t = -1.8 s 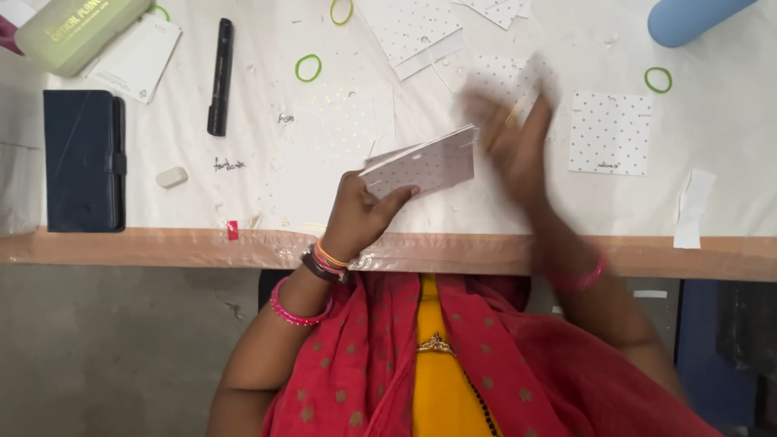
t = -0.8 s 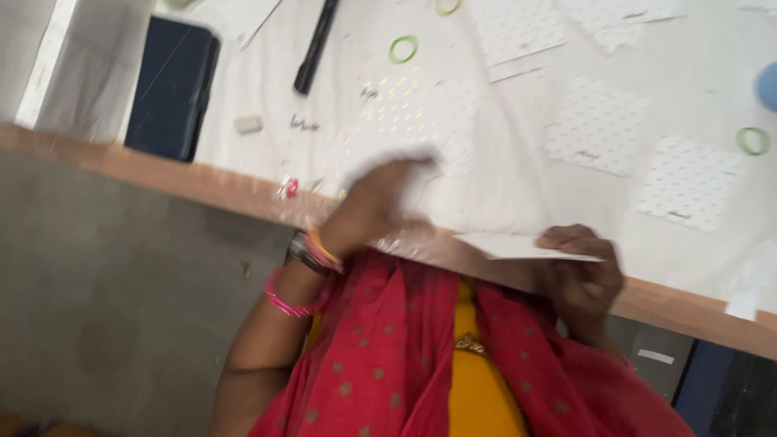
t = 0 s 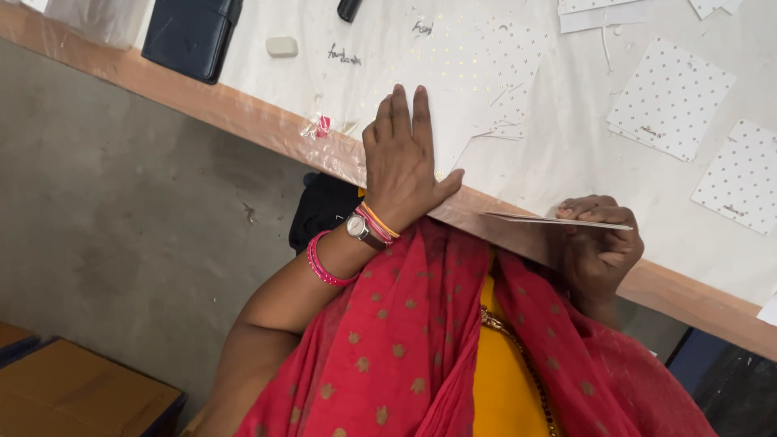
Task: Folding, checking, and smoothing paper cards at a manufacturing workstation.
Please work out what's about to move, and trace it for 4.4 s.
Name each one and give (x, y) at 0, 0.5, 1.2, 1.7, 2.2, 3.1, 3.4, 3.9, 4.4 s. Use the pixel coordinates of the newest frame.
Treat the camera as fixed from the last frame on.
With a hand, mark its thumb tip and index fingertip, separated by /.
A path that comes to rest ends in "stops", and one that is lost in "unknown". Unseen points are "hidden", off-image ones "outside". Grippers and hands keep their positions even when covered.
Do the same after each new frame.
stack of white dotted cards: (559, 221) (552, 223) (567, 229) (519, 242) (510, 244) (510, 246) (536, 248) (559, 218) (537, 225)
white polka-dot card: (435, 127) (376, 71) (488, 118) (511, 182) (509, 182) (509, 181) (526, 184) hidden hidden
white polka-dot card: hidden hidden hidden hidden hidden hidden hidden (414, 119) (432, 122)
left hand: (457, 174)/(416, 88) (344, 84)/(357, 67) (435, 160)/(449, 136) (437, 154)/(450, 116) (453, 164)/(455, 166) (441, 165)/(453, 151) (464, 182)/(485, 163) (430, 166)/(389, 79) (392, 126)/(386, 93)
right hand: (572, 221)/(583, 221) (561, 223)/(572, 218) (589, 227)/(594, 217) (536, 245)/(549, 243) (534, 256)/(542, 245) (538, 256)/(545, 247) (559, 245)/(569, 246) (579, 215)/(624, 196) (554, 213)/(562, 216)

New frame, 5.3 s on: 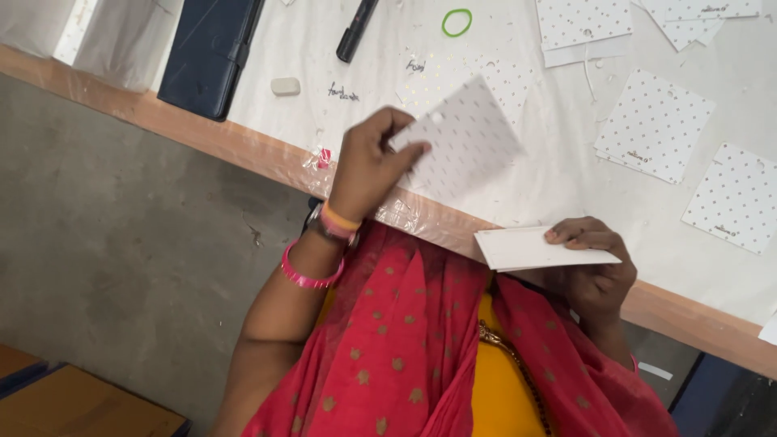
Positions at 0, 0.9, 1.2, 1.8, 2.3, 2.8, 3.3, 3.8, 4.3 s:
stack of white dotted cards: (546, 246) (529, 188) (549, 201) (511, 237) (509, 237) (523, 233) (553, 230) (527, 225) (507, 220)
white polka-dot card: (459, 140) (508, 177) (506, 152) (491, 130) (491, 130) (500, 142) hidden hidden hidden
white gold-dotted card: hidden hidden hidden (501, 167) (419, 118) hidden hidden hidden hidden
left hand: (424, 147)/(413, 133) (465, 172)/(466, 171) (450, 156)/(447, 156) (438, 181)/(441, 176) (397, 125)/(382, 82) (467, 128)/(500, 82) (534, 250)/(551, 219) (476, 231)/(509, 215) (467, 222)/(487, 210)
right hand: (565, 242)/(570, 243) (570, 199)/(578, 192) (585, 205)/(588, 200) (550, 234)/(550, 232) (546, 236)/(550, 237) (558, 246)/(564, 256) (566, 231)/(562, 225) (692, 164)/(719, 145) (523, 250)/(533, 197)

